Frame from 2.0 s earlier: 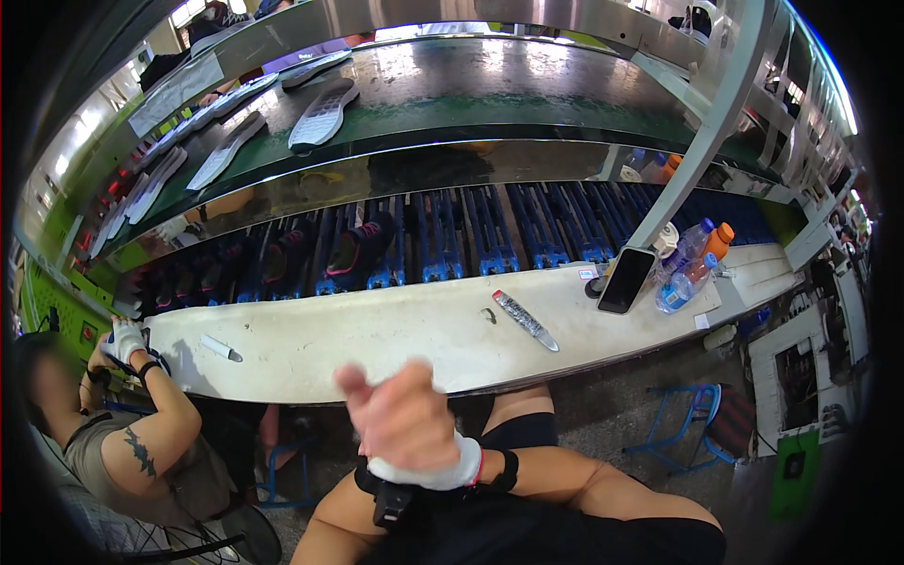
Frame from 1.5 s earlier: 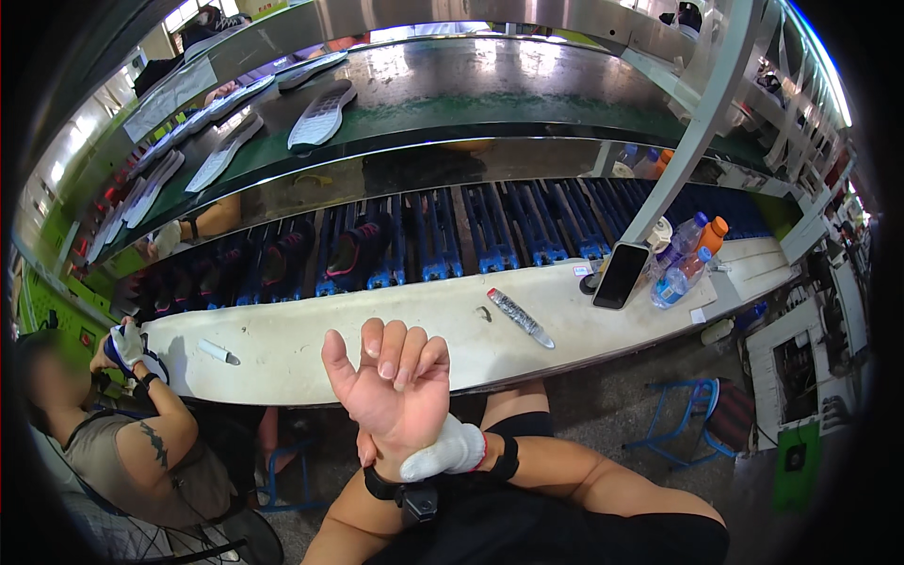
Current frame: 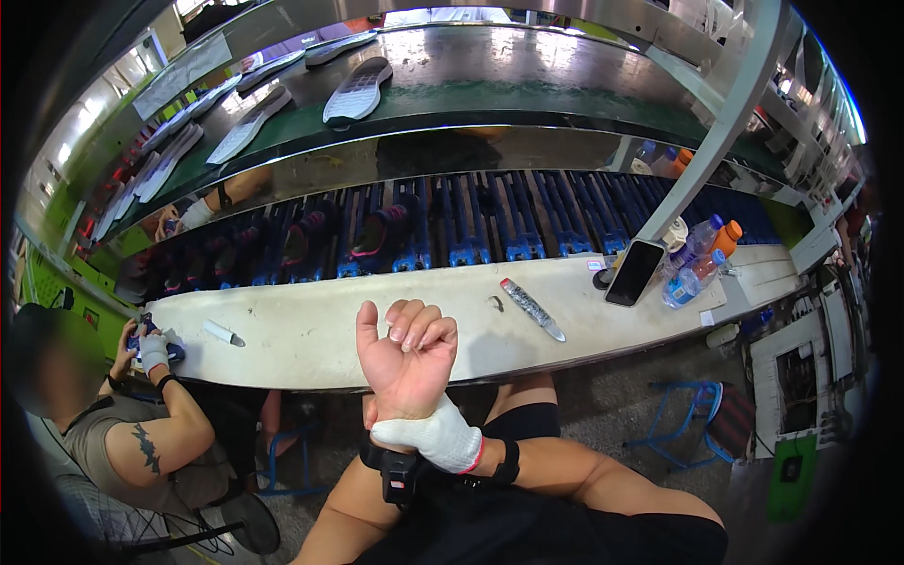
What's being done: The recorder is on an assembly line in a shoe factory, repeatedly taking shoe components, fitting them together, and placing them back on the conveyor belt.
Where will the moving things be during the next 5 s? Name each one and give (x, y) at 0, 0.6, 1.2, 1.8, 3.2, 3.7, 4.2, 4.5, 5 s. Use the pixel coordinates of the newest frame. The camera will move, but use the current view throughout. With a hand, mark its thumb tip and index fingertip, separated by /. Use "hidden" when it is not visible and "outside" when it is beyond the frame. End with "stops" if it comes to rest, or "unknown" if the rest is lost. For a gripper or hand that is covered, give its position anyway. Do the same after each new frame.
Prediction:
navy shoe upper with pink laces: (379, 233) (379, 233) (398, 213) (419, 251) (368, 358) (371, 343) (375, 341) (373, 331) (355, 354)
white shoe sole: (357, 93) (357, 93) (357, 93) (357, 93) (490, 330) (438, 398) (432, 398) (417, 393) (372, 403)
taped knife with red end: (533, 309) (533, 309) (526, 298) (566, 307) (554, 322) stops
left hand: (366, 298)/(385, 327) (362, 298)/(378, 324) (397, 236)/(374, 205) (407, 277)/(378, 240) (409, 386)/(400, 354) (429, 412)/(411, 396) (433, 414)/(402, 406) (406, 407)/(375, 403) (370, 423)/(346, 359)
right hand: (376, 425)/(372, 411) (371, 422)/(365, 408) (521, 315)/(532, 297) (560, 322)/(572, 305) (510, 348)/(527, 320) (464, 419)/(471, 388) (447, 416)/(473, 394) (429, 408)/(462, 397) (410, 421)/(425, 399)

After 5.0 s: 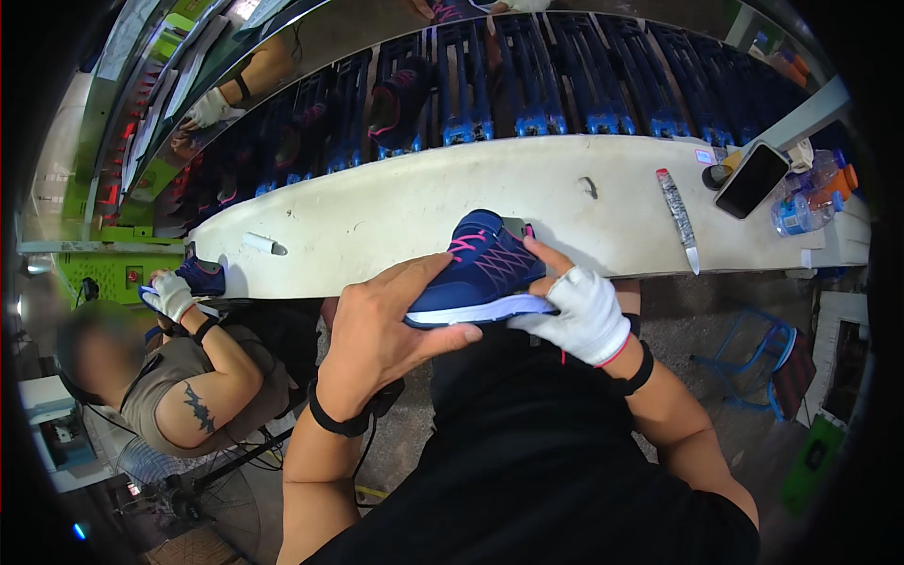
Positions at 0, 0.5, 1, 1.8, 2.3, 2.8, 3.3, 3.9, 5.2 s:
navy shoe upper with pink laces: (477, 268) (457, 285) (522, 292) (568, 289) (462, 262) (438, 229) (535, 229) (589, 294) (462, 274)
white shoe sole: (480, 311) (460, 322) (511, 363) (564, 355) (507, 258) (508, 208) (565, 222) (608, 302) (464, 339)
left hand: (479, 338)/(447, 256) (441, 340)/(403, 268) (492, 366)/(489, 303) (538, 333)/(524, 297) (477, 318)/(456, 219) (447, 269)/(427, 180) (517, 274)/(497, 197) (554, 321)/(550, 251) (316, 374)/(318, 274)
right hand: (517, 324)/(537, 299) (494, 318)/(512, 300) (539, 344)/(567, 272) (582, 383)/(623, 323) (500, 295)/(508, 183) (553, 166)/(520, 120) (588, 223)/(563, 142) (641, 278)/(644, 253) (499, 342)/(525, 253)

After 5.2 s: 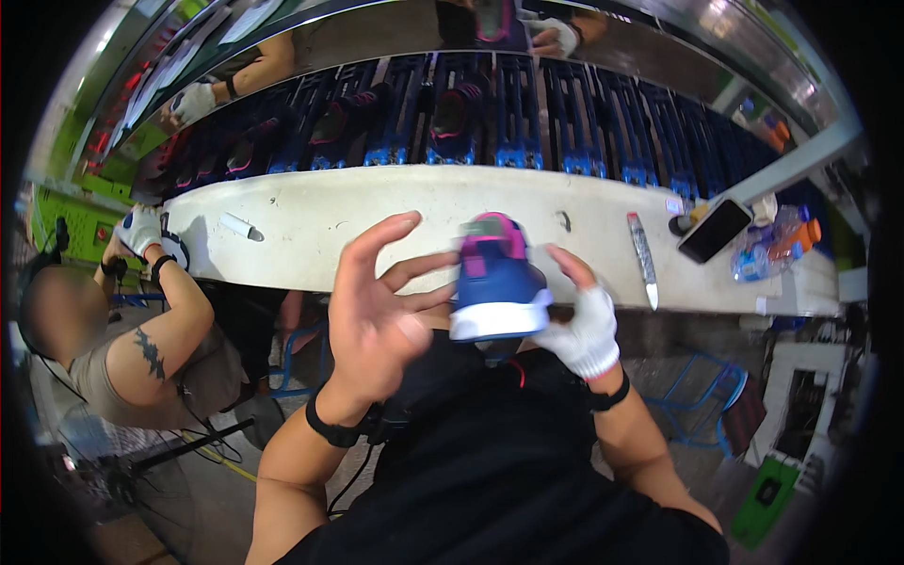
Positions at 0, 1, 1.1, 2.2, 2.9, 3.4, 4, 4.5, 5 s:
navy shoe upper with pink laces: (458, 113) (454, 108) (459, 107) (460, 257) (471, 290) (464, 290) (439, 283) (401, 290) (389, 307)
white shoe sole: hidden outside outside outside (470, 357) (463, 351) (431, 333) (405, 325) (395, 339)
left hand: (408, 311)/(406, 227) (460, 129)/(428, 110) (458, 129)/(427, 111) (491, 274)/(508, 225) (482, 364)/(453, 332) (479, 374)/(443, 347) (424, 365)/(397, 299) (381, 346)/(363, 284) (384, 357)/(350, 293)

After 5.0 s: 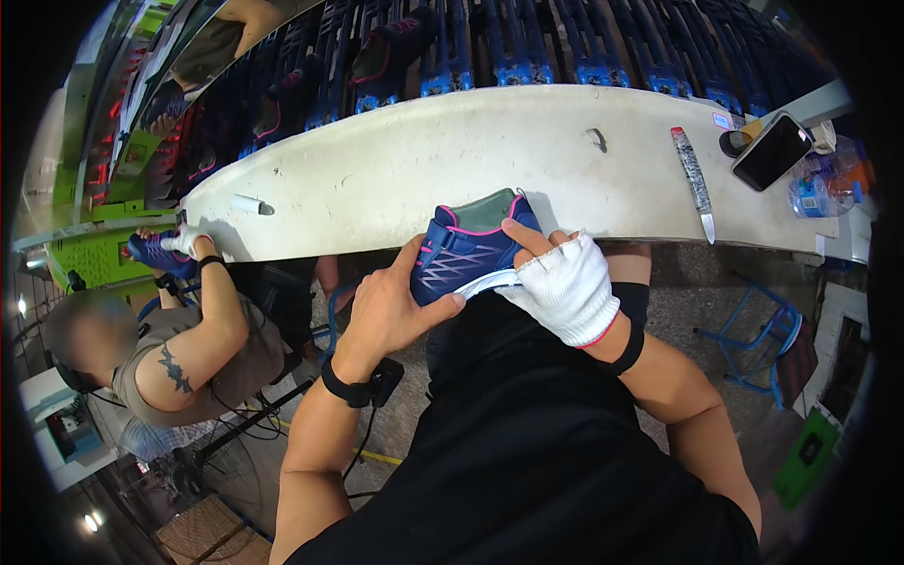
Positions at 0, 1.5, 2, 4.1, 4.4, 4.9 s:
navy shoe upper with pink laces: (473, 249) (573, 275) (565, 268) (460, 265) (425, 263) (416, 277)
white shoe sole: (483, 284) (500, 361) (466, 371) (419, 382) (392, 348) (388, 357)
left hand: (465, 303)/(417, 236) (573, 369)/(584, 263) (493, 267)/(510, 223) (465, 393)/(457, 262) (425, 358)/(391, 254) (413, 352)/(386, 276)
right hand: (515, 282)/(530, 267) (572, 393)/(605, 332) (582, 388)/(626, 310) (505, 300)/(522, 275) (455, 315)/(470, 304) (443, 323)/(445, 219)

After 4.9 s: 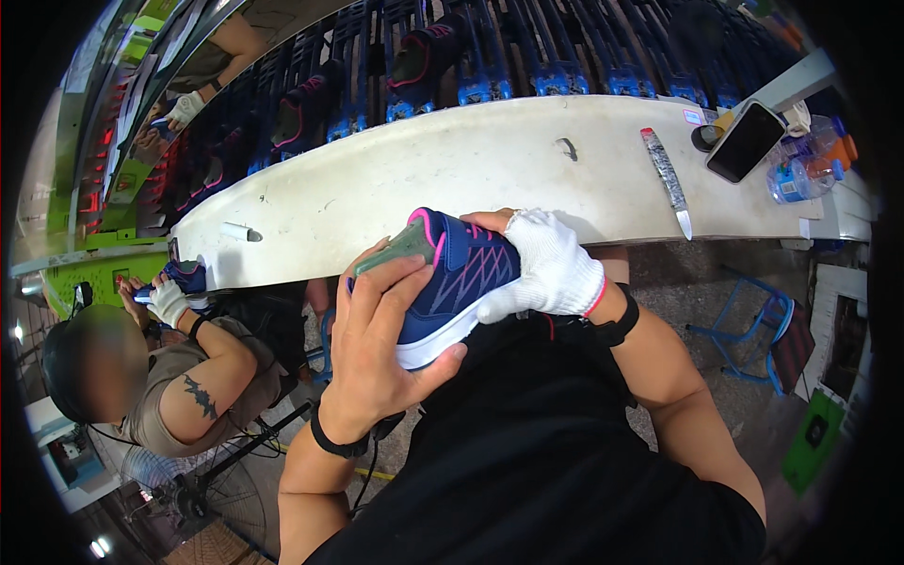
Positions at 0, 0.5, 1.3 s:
navy shoe upper with pink laces: (449, 271) (530, 254) (642, 227)
white shoe sole: (441, 339) (545, 335) (626, 270)
navy shoe upper with pink laces: (424, 59) (424, 59) (448, 67)
left hand: (449, 344)/(426, 267) (505, 298)/(414, 154) (422, 61)/(413, 74)
right hand: (476, 315)/(470, 219) (550, 363)/(595, 221) (679, 300)/(729, 224)

